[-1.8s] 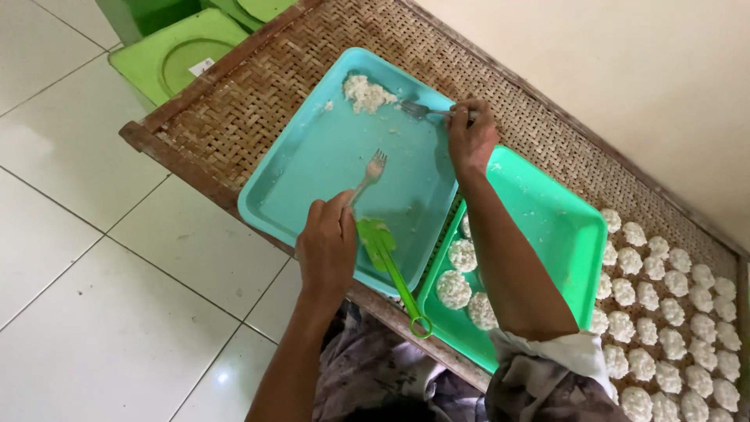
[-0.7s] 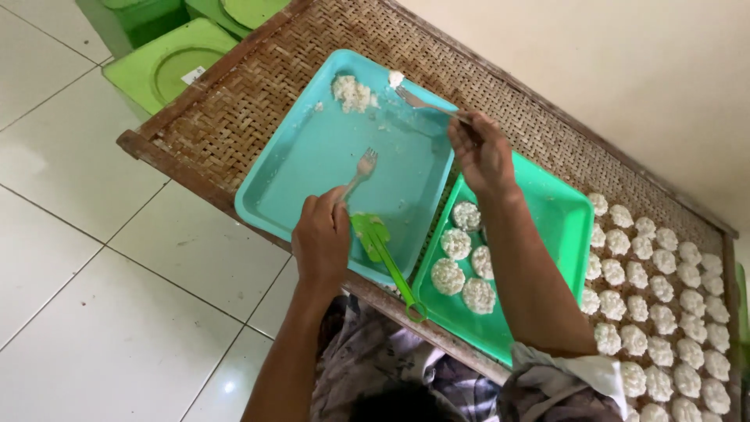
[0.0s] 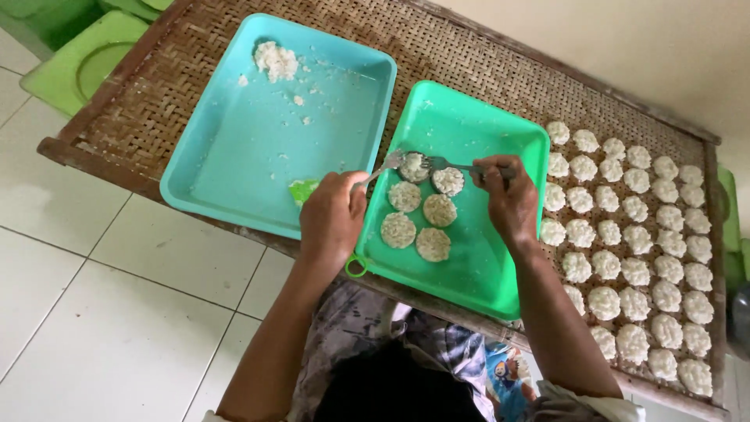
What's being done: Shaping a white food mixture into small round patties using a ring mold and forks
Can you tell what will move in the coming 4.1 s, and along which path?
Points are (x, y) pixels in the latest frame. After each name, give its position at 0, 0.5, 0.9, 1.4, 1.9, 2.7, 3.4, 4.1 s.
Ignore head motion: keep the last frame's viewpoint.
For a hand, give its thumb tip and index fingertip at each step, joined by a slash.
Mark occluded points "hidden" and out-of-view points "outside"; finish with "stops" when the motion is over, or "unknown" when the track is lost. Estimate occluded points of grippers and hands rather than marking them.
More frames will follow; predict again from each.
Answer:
left hand: (360, 189)/(363, 174) (373, 194)/(376, 186) (373, 195)/(375, 186) (366, 196)/(368, 189) (369, 193)/(370, 183) (371, 193)/(374, 185) (366, 193)/(368, 183) (362, 189)/(364, 177)
right hand: (490, 169)/(484, 165) (483, 178)/(476, 171) (491, 171)/(484, 170) (496, 166)/(483, 165) (491, 149)/(480, 152) (502, 157)/(489, 157) (484, 153)/(472, 154) (486, 154)/(473, 155)

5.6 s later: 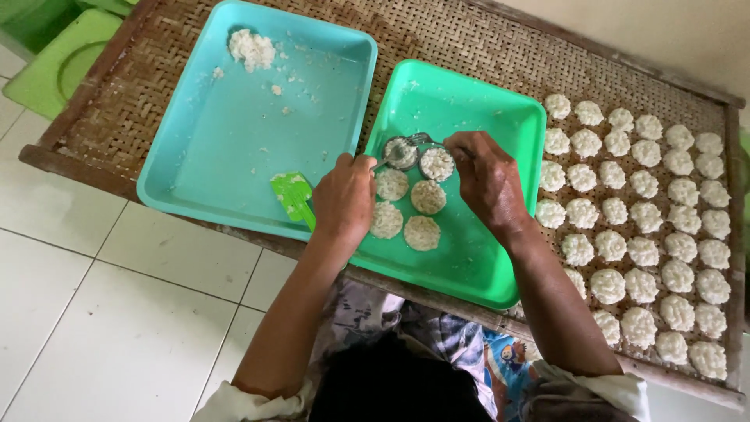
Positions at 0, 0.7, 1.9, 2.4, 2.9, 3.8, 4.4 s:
metal fork: (379, 163) (375, 156) (378, 157) (379, 159) (373, 163) (368, 161) (398, 170)
metal fork: (438, 144) (431, 145) (441, 148) (441, 148) (431, 157) (436, 141) (476, 157)
left hand: (367, 178)/(370, 169) (360, 173)/(361, 164) (363, 174)/(362, 165) (362, 175)/(364, 167) (355, 179)/(356, 173) (352, 178)/(355, 169) (386, 183)/(389, 177)
right hand: (458, 149)/(449, 148) (446, 153)/(439, 152) (460, 154)/(453, 153) (465, 152)/(458, 150) (449, 158)/(441, 160) (457, 137)/(447, 137) (499, 150)/(490, 151)

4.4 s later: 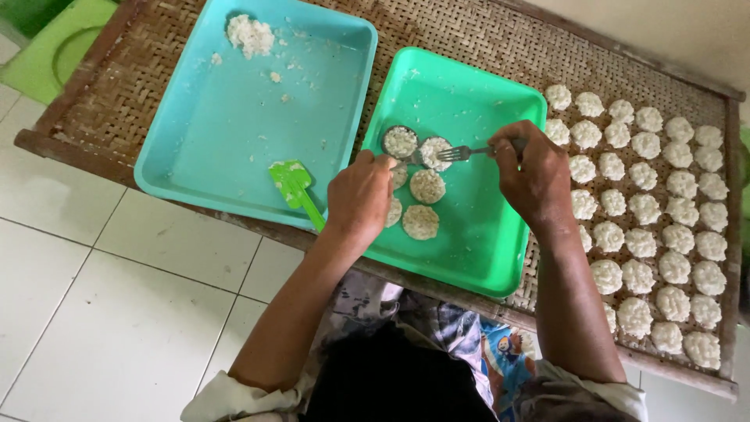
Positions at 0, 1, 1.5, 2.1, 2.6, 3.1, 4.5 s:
metal fork: (398, 163) (416, 168) (412, 160) (410, 160) (421, 171) (411, 154) (318, 130)
metal fork: (478, 151) (488, 149) (493, 143) (482, 161) (495, 159) (476, 131) (295, 152)
left hand: (386, 177)/(389, 170) (402, 180)/(407, 174) (396, 172)/(401, 164) (390, 175)/(395, 166) (406, 180)/(413, 173) (394, 168)/(397, 159) (307, 155)/(313, 159)
right hand: (501, 145)/(492, 145) (507, 151)/(502, 148) (516, 146)/(510, 144) (506, 162)/(498, 159) (518, 162)/(512, 158) (501, 163)/(491, 163) (423, 130)/(402, 121)

